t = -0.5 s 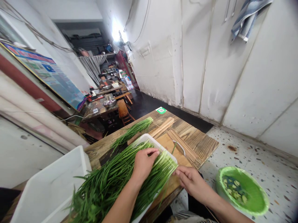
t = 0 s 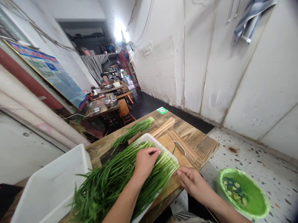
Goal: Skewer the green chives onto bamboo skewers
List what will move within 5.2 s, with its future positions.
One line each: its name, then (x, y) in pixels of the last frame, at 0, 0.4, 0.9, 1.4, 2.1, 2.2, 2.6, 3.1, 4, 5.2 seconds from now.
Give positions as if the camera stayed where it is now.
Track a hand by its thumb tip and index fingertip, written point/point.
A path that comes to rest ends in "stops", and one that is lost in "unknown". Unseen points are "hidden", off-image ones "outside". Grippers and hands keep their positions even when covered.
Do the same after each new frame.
left hand: (159, 151)/(161, 150) (159, 152)/(161, 150) (160, 152)/(162, 151) (160, 153)/(164, 152) (154, 153)/(154, 155) (153, 154)/(153, 156) (158, 150)/(160, 150) (160, 151)/(163, 151) (161, 152)/(164, 152) (162, 157)/(159, 167)
right hand: (176, 171)/(174, 179) (176, 171)/(174, 179) (176, 171)/(176, 180) (176, 171)/(174, 179) (177, 174)/(178, 182) (178, 174)/(177, 182) (176, 172)/(176, 179) (177, 172)/(178, 182) (178, 172)/(180, 183) (176, 172)/(175, 181)

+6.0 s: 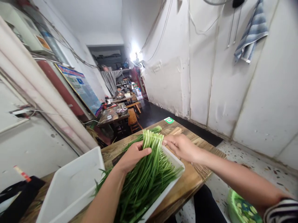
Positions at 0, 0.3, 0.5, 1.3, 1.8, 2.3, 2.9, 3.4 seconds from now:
bamboo skewer of green chives: (150, 155) (145, 151) (142, 149) (125, 85) (125, 108) (115, 113) (98, 102) (88, 112)
left hand: (153, 150)/(156, 147) (145, 171)/(153, 162) (143, 177)/(150, 165) (131, 201)/(144, 175) (131, 197)/(148, 163) (136, 127)/(141, 117) (167, 175)/(164, 174) (13, 130)/(58, 111)
right hand: (167, 142)/(165, 149) (161, 130)/(158, 137) (159, 126)/(155, 134) (147, 53)/(139, 69) (135, 83)/(132, 91) (127, 98)/(125, 107) (116, 77)/(116, 91) (109, 83)/(111, 98)

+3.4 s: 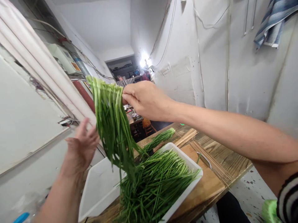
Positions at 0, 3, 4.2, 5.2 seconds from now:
bamboo skewer of green chives: (112, 121) (159, 139) stops
thin bamboo skewer: hidden hidden (204, 168) (203, 186)
left hand: (65, 138)/(90, 121) (151, 209)/(161, 200) (166, 189)/(172, 175) (174, 182)/(176, 182)
right hand: (125, 95)/(128, 107) (207, 142)/(207, 141) (204, 170)/(201, 169) (200, 185)/(202, 190)

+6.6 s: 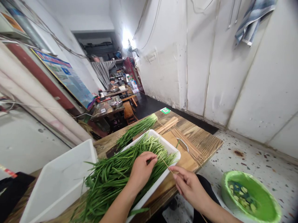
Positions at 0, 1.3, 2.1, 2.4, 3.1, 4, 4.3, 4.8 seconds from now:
thin bamboo skewer: (173, 173) (172, 174) (171, 173) (172, 174) (178, 170) (174, 166) stops
small bunch of green chive stalks: (154, 160) (154, 160) (154, 161) (155, 161) (163, 174) (160, 166) stops
left hand: (156, 158)/(159, 158) (157, 159)/(158, 158) (157, 159)/(159, 159) (157, 160)/(160, 161) (160, 159)/(161, 163) (156, 150)/(159, 148) (158, 148)/(160, 154) (158, 149)/(160, 156)
right hand: (172, 175)/(167, 171) (172, 177)/(166, 171) (172, 177)/(165, 171) (172, 177)/(166, 173) (175, 169)/(172, 169) (171, 163)/(172, 170) stops

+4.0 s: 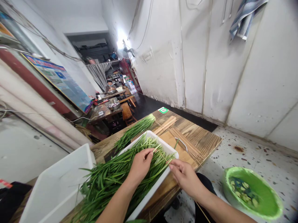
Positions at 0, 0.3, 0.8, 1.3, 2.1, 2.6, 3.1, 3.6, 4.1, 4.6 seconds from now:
left hand: (153, 152)/(156, 149) (154, 150)/(158, 155) (155, 151)/(157, 157) (154, 151)/(158, 158) (154, 152)/(158, 159) (155, 152)/(158, 160) (163, 161)/(169, 163) (158, 158)/(158, 159) (156, 151)/(159, 152) (157, 151)/(160, 148)
right hand: (169, 165)/(170, 171) (168, 165)/(169, 171) (168, 167)/(169, 175) (168, 167)/(169, 175) (168, 166)/(173, 176) (168, 166)/(174, 176) (167, 161)/(166, 166) (171, 163)/(168, 164) (172, 166)/(170, 170) (172, 166)/(173, 173)

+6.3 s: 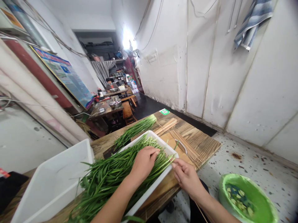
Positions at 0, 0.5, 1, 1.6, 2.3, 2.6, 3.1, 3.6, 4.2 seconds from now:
thin bamboo skewer: (174, 165) (176, 168) (175, 167) (176, 169) (176, 169) (176, 169) (176, 169) (176, 170) (179, 171)
left hand: (158, 152)/(164, 151) (163, 147)/(164, 152) (162, 149)/(164, 154) (160, 149)/(162, 152) (161, 149)/(163, 149) (160, 149)/(163, 149) stops
right hand: (171, 163)/(169, 164) (174, 165)/(170, 166) (173, 164)/(170, 168) (174, 167)/(169, 167) (174, 166)/(169, 169) (174, 166)/(169, 170) (174, 166)/(170, 170) (173, 166)/(168, 170) (177, 168)/(171, 167)

